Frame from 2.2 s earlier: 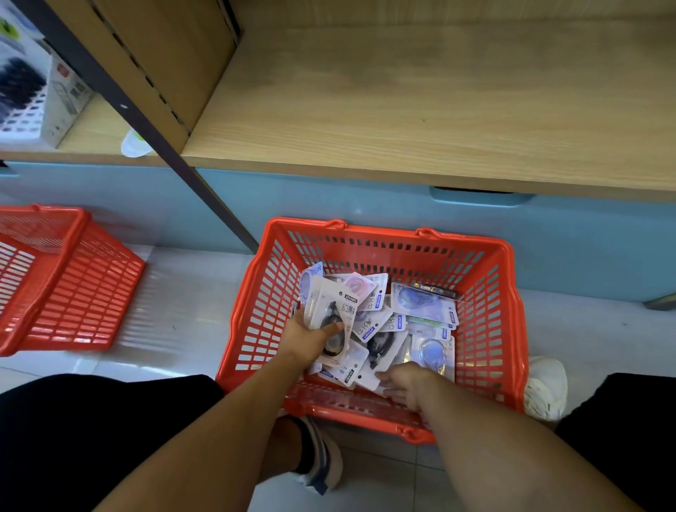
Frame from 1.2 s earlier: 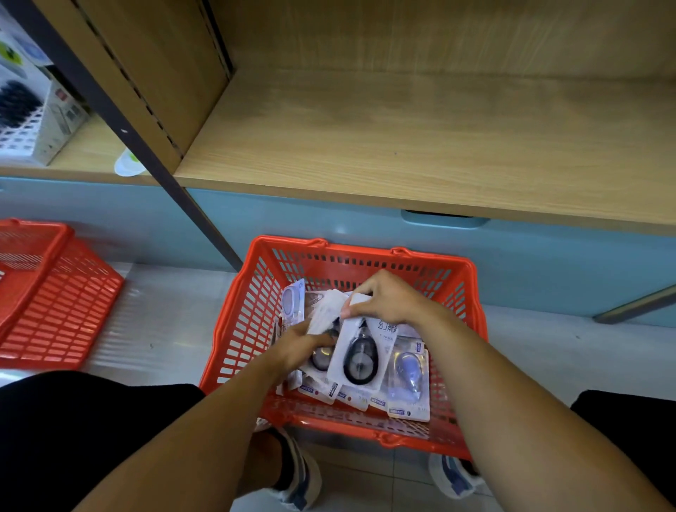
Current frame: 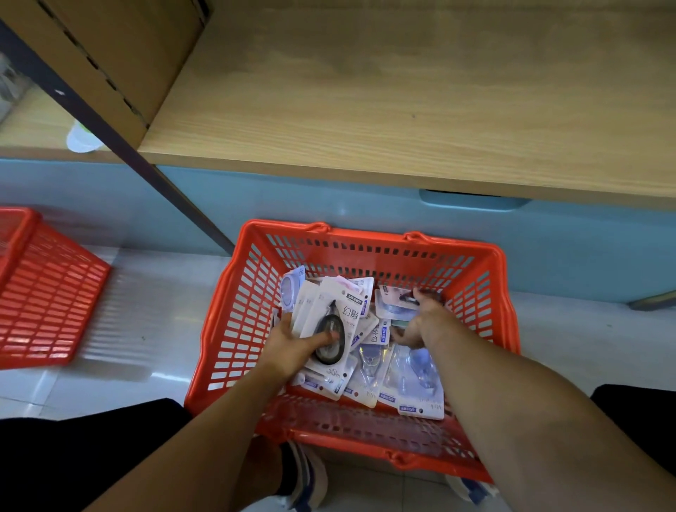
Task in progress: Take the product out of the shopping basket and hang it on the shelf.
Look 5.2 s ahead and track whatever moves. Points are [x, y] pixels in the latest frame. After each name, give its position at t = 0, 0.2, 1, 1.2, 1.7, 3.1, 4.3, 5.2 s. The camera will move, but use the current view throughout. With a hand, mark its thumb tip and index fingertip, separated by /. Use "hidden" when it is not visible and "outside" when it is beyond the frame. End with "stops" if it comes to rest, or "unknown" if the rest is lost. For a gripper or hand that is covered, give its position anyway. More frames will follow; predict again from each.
black correction tape pack: [409, 299] [412, 304] outside outside outside outside hidden hidden
black correction tape pack: [333, 329] [328, 323] [284, 71] [315, 5] outside outside hidden hidden
left hand: [331, 339]/[316, 320] [328, 334]/[310, 316] [298, 72]/[303, 100] outside/[347, 71] [429, 43]/[416, 43] outside unknown
right hand: [400, 285]/[399, 315] [410, 296]/[404, 301] outside outside outside outside unknown

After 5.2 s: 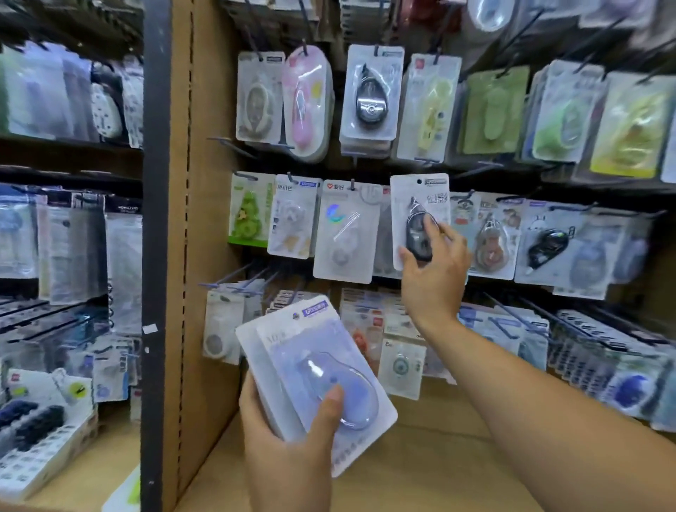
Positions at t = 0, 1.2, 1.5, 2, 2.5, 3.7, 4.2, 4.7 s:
blue correction tape pack: [330, 382] [371, 359] [388, 355] [415, 304] [421, 222] [406, 229] stops
black correction tape pack: hidden [323, 343] [335, 354] [369, 365] [380, 361] [353, 356] [391, 343] [477, 231]
black correction tape pack: hidden hidden hidden hidden hidden [301, 351] [352, 389] [404, 392]
left hand: [351, 409]/[278, 345] [364, 358]/[337, 334] [359, 353]/[342, 338] [393, 373]/[343, 337] [398, 372]/[351, 333] [354, 354]/[324, 323] [362, 370]/[338, 340] [420, 378]/[369, 335]
right hand: [404, 248]/[426, 219] [341, 404]/[359, 333] [359, 395]/[380, 338] [402, 336]/[411, 292] [408, 248]/[418, 217] [331, 385]/[347, 321] [371, 370]/[383, 323] [459, 256]/[475, 223]

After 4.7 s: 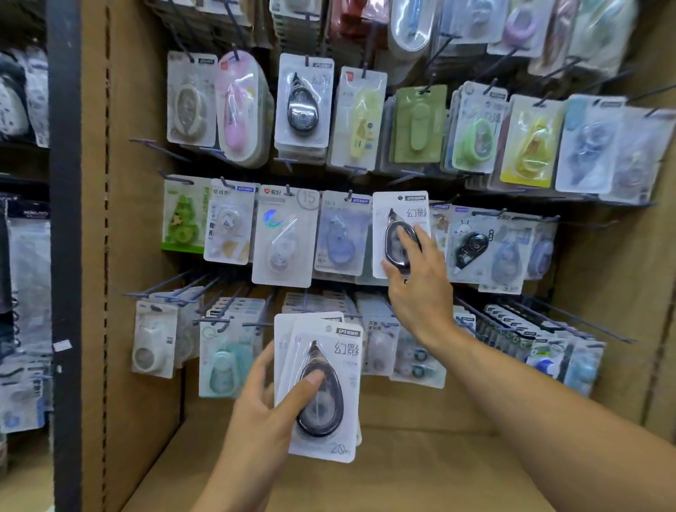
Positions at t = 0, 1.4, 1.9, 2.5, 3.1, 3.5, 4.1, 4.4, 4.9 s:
black correction tape pack: [400, 234] [384, 242] hidden hidden hidden hidden hidden hidden hidden
black correction tape pack: [322, 391] [299, 372] [396, 252] [401, 230] [390, 238] [390, 238] hidden hidden hidden
black correction tape pack: [290, 343] [251, 350] [319, 371] [320, 372] [312, 370] [325, 366] [406, 241] [402, 237] [392, 240]
left hand: [341, 376]/[299, 338] [287, 359]/[281, 348] [313, 368]/[310, 344] [312, 372]/[310, 347] [303, 366]/[302, 340] [317, 368]/[316, 347] [404, 248]/[386, 225] [397, 242]/[381, 227] [373, 274]/[379, 272]
right hand: [387, 259]/[402, 227] [292, 421]/[296, 353] [387, 281]/[395, 248] [390, 247]/[401, 223] [371, 274]/[369, 249] [322, 411]/[342, 349] [401, 269]/[419, 232] [397, 257]/[414, 228] [396, 272]/[403, 246]

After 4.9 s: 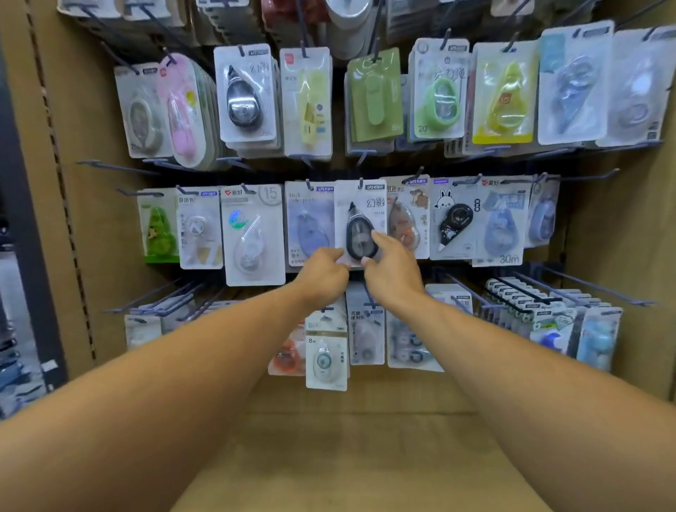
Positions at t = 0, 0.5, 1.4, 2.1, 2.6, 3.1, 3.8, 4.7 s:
left hand: [341, 263]/[351, 259] outside/[256, 502] outside outside outside outside outside outside
right hand: [368, 258]/[375, 229] [290, 482]/[268, 477] outside outside outside outside outside outside

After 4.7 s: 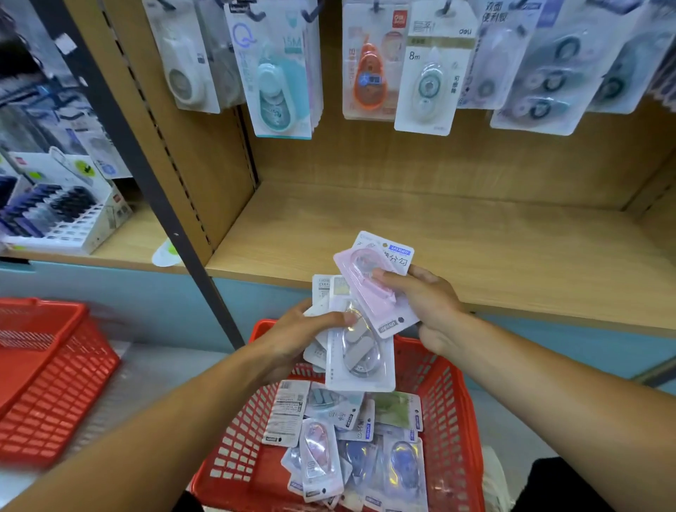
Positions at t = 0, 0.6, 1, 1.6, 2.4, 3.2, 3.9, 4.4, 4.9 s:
grey correction tape pack: [359, 343] [350, 343] [352, 347] [352, 340] [348, 324] [365, 342] [368, 328] [371, 296] [375, 279]
pink correction tape pack: [375, 289] [385, 295] [385, 311] [374, 304] [388, 380] [412, 386] [409, 380] [403, 382] [396, 349]
bunch of green correction tape packs: [322, 317] [317, 305] [319, 321] [316, 314] [325, 345] [321, 329] [321, 333] [329, 338] [309, 329]
left hand: [354, 321]/[350, 304] [346, 307]/[343, 297] [329, 311]/[344, 311] [323, 311]/[359, 313] [334, 306]/[357, 324] [329, 316]/[336, 320] [328, 315]/[336, 316] [334, 313]/[339, 312] [314, 302]/[312, 299]
right hand: [370, 274]/[385, 264] [372, 284]/[377, 282] [379, 301]/[374, 300] [371, 296]/[357, 306] [349, 303]/[330, 327] [376, 334]/[354, 339] [369, 337]/[358, 318] [369, 345]/[354, 324] [376, 311]/[369, 292]

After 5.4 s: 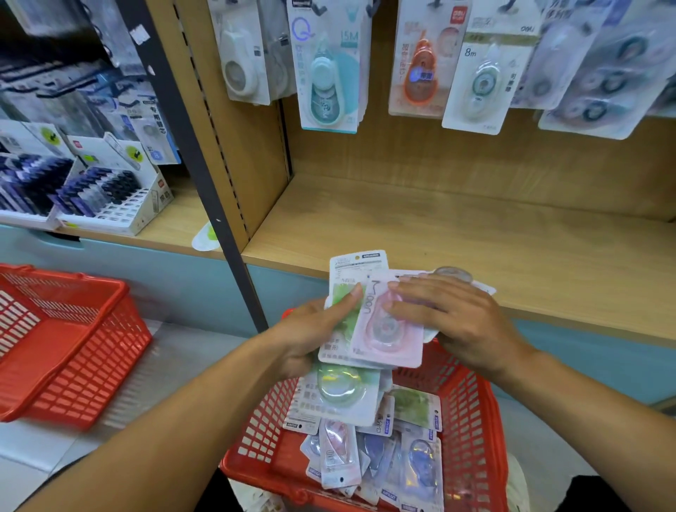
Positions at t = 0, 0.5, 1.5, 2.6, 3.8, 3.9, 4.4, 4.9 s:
grey correction tape pack: [454, 283] [435, 278] [423, 294] hidden outside outside hidden hidden
pink correction tape pack: [391, 319] [380, 309] [372, 289] outside outside outside outside outside
bunch of green correction tape packs: [346, 343] [354, 357] [349, 318] outside outside outside [649, 12] outside
left hand: [366, 295]/[370, 309] [381, 298]/[382, 301] [372, 274]/[355, 257] outside outside outside outside outside
right hand: [426, 298]/[390, 298] [452, 274]/[414, 279] [402, 277]/[404, 246] outside outside outside outside outside

